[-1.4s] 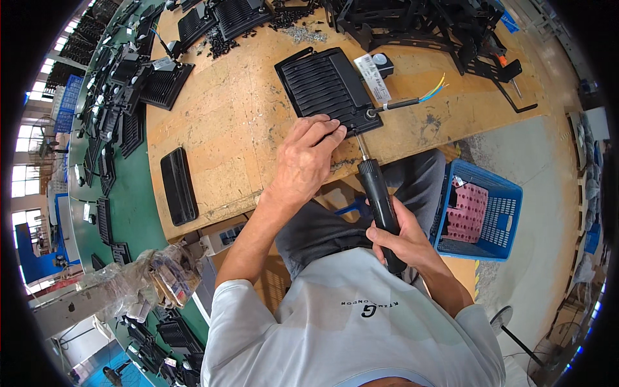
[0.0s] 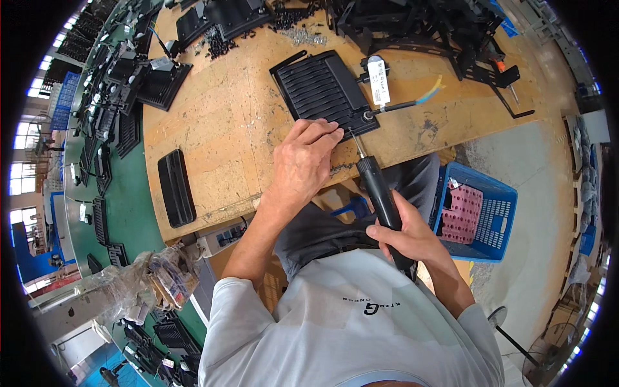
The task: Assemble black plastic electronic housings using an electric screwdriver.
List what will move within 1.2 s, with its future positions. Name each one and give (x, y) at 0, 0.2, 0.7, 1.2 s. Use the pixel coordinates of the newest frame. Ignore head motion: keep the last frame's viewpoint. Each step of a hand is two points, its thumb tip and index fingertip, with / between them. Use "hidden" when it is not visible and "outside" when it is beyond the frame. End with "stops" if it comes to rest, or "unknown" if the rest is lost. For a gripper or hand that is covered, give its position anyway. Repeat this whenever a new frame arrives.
black finned floodlight housing with sensor and cable: (322, 94) (320, 99) (276, 109) (337, 121)
black electric screwdriver: (381, 201) (397, 204) (386, 219) (405, 215)
left hand: (329, 145)/(339, 133) (323, 147)/(332, 136) (261, 159)/(236, 132) (291, 91)/(297, 85)
right hand: (370, 230)/(376, 197) (388, 237)/(403, 199) (378, 253)/(385, 228) (393, 248)/(396, 218)

